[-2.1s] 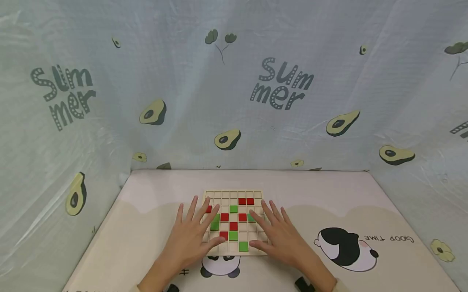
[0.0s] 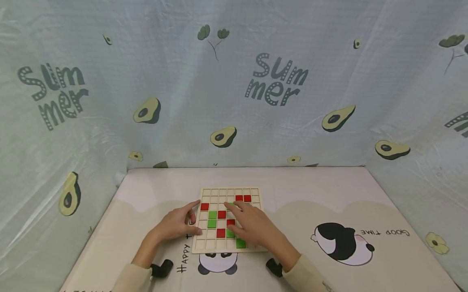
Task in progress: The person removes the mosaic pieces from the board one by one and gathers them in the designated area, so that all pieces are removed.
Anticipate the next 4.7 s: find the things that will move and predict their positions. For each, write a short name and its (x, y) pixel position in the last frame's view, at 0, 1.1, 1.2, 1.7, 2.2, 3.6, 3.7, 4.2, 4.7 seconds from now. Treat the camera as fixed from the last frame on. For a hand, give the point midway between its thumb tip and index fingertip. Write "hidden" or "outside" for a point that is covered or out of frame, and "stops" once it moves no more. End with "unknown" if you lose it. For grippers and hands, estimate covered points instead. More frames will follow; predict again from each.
right hand: (223, 215) (216, 209) (214, 207) (209, 204) (206, 202) stops

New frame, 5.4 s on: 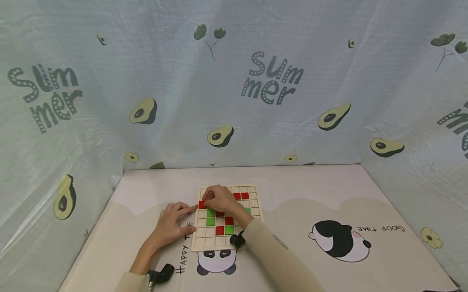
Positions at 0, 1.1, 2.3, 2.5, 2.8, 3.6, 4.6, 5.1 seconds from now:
red square mosaic tile: (203, 204) (226, 198) (267, 190) (269, 192) (274, 193) stops
right hand: (201, 202) (224, 196) (266, 189) (269, 191) (272, 191) (273, 195) stops

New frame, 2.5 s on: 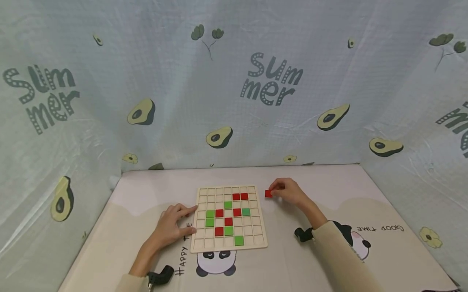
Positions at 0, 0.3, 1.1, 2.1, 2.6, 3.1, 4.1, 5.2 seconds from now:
right hand: (268, 192) (272, 193) (273, 196) (273, 197) (273, 197) (272, 197) (259, 188) (231, 195)

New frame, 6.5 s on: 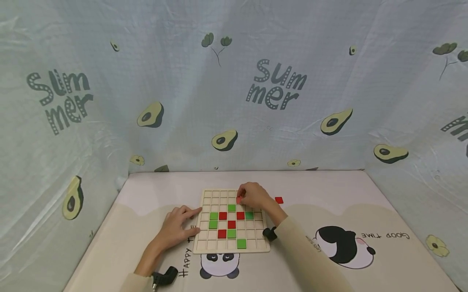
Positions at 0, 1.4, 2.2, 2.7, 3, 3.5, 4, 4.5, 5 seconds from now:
red square mosaic tile: (240, 200) (241, 197) (274, 192) (289, 197) stops
right hand: (236, 200) (239, 194) (272, 191) (287, 195) (291, 196) (289, 197) stops

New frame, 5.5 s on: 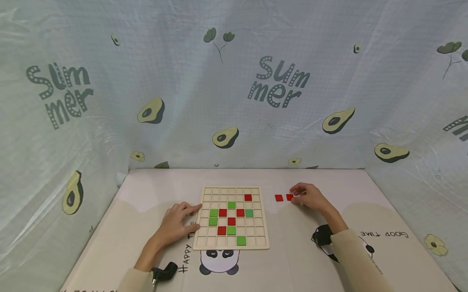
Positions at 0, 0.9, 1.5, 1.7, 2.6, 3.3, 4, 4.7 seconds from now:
red square mosaic tile: (248, 197) (248, 197) (248, 197) (248, 197) (248, 197) (248, 197) (257, 193) (281, 191)
right hand: (288, 195) (252, 193) (244, 195) (245, 196) (245, 197) (246, 196) (255, 192) (280, 189)

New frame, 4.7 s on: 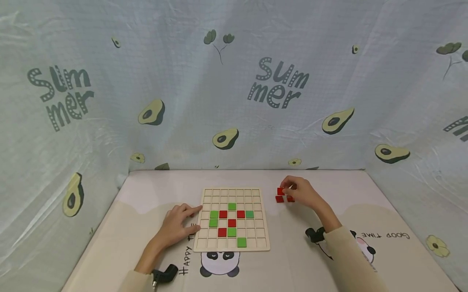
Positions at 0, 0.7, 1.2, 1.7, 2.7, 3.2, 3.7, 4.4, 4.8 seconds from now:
red square mosaic tile: (281, 191) (300, 194) (302, 197) (301, 198) (302, 198) (301, 198) (302, 197) hidden hidden
right hand: (280, 190) (299, 191) (301, 194) (299, 195) (299, 199) (298, 199) (299, 197) (282, 189) (267, 191)

